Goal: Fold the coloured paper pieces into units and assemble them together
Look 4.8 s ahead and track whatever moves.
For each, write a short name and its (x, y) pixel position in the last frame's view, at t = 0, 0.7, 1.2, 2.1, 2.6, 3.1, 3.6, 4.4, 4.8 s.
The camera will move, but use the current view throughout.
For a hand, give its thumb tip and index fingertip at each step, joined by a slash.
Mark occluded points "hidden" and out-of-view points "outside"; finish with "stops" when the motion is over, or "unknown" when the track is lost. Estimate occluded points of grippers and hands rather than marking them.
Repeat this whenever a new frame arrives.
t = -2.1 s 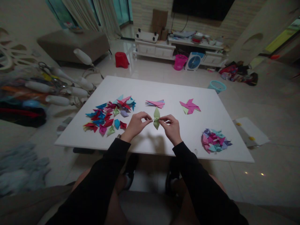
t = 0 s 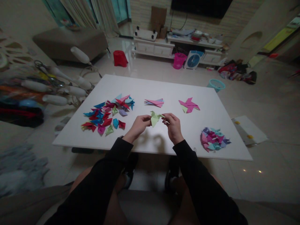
light green paper crane: (155, 118) (154, 118) (154, 117) (154, 121) (154, 120) (155, 121) (155, 122) (161, 128) (161, 126)
left hand: (157, 122)/(156, 121) (156, 121)/(155, 120) (156, 120)/(155, 120) (156, 122)/(154, 122) (153, 122)/(154, 122) (155, 123)/(155, 123) (152, 123)/(153, 124) (159, 128)/(160, 129) (160, 127)/(160, 128)
right hand: (165, 115)/(163, 116) (164, 116)/(163, 116) (162, 116)/(163, 115) (160, 117)/(160, 118) (159, 120)/(159, 120) (161, 122)/(161, 122) (158, 122)/(159, 122) (162, 129)/(163, 128) (165, 128)/(165, 128)

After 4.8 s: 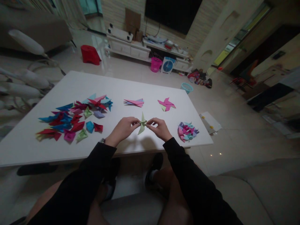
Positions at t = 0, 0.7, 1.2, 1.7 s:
light green paper crane: (142, 124) (148, 123) (182, 114) (186, 122)
left hand: (141, 124)/(142, 125) (139, 124)/(141, 121) (134, 124)/(137, 122) (132, 126)/(135, 125)
right hand: (146, 125)/(147, 125) (151, 124)/(152, 125) (186, 117)/(186, 117) (187, 118)/(188, 119)

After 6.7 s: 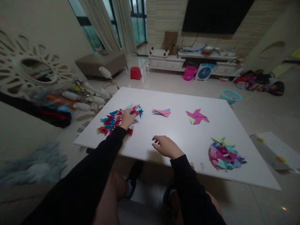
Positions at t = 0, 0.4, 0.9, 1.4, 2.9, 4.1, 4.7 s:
red paper crane: (135, 111) (155, 130) (155, 132) (158, 133) (204, 144) hidden (208, 143)
left hand: (136, 114)/(136, 112) (153, 129)/(152, 129) (154, 127)/(155, 126) (157, 129)/(158, 128) (158, 127)/(159, 124) (154, 128)/(156, 126) (128, 124)/(127, 121)
right hand: (154, 144)/(152, 141) (170, 125)/(174, 114) (161, 126)/(161, 122) (160, 127)/(162, 127) (210, 144)/(208, 142) (195, 136)/(195, 133) (150, 138)/(149, 137)

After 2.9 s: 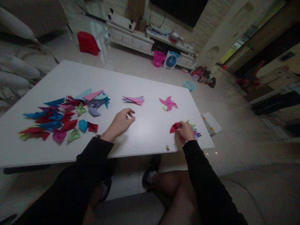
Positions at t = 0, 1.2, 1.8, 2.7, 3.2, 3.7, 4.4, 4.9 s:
blue paper crane: (105, 101) (105, 101) (105, 101) (105, 101) (111, 104) (141, 131) (140, 119) (136, 117)
left hand: (134, 117)/(135, 115) (129, 120)/(131, 117) (88, 119)/(86, 114) (111, 109)/(108, 105) (119, 109)/(116, 108) (142, 134)/(142, 131) (128, 117)/(129, 114) (132, 114)/(133, 117)
right hand: (180, 127)/(179, 125) (170, 122)/(169, 119) (126, 133)/(124, 131) (139, 129)/(137, 129) (143, 125)/(141, 125) (147, 127)/(145, 125) (141, 117)/(141, 117) (138, 115)/(136, 113)

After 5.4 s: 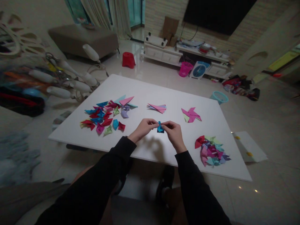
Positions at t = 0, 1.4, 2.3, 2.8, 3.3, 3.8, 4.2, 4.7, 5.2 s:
blue paper crane: (160, 128) (187, 141) (195, 148) (196, 147) (197, 149) (199, 149) stops
left hand: (160, 125)/(158, 126) (155, 127)/(156, 126) (155, 134)/(157, 134) (155, 134)/(156, 133) (154, 133)/(155, 132) (154, 134)/(156, 132) (150, 133)/(151, 130) (134, 132)/(131, 128) (131, 126)/(126, 127)
right hand: (161, 125)/(160, 125) (192, 142)/(189, 141) (202, 149)/(198, 145) (199, 148)/(196, 146) (204, 151)/(200, 147) (203, 151)/(200, 148) (178, 140)/(178, 136) (159, 140)/(158, 138) (162, 138)/(162, 137)

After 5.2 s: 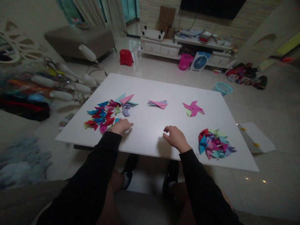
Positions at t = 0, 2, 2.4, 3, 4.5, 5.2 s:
light blue paper airplane: (133, 104) (133, 104) (136, 101) (166, 129) (165, 111) (167, 111)
left hand: (133, 124)/(128, 125) (135, 111)/(135, 108) (137, 107)/(137, 104) (166, 124)/(160, 122) (169, 122)/(162, 119) (168, 122)/(163, 118)
right hand: (165, 134)/(164, 133) (157, 141)/(153, 139) (160, 137)/(158, 135) (166, 128)/(165, 128) (166, 117)/(167, 118) (169, 117)/(169, 116)

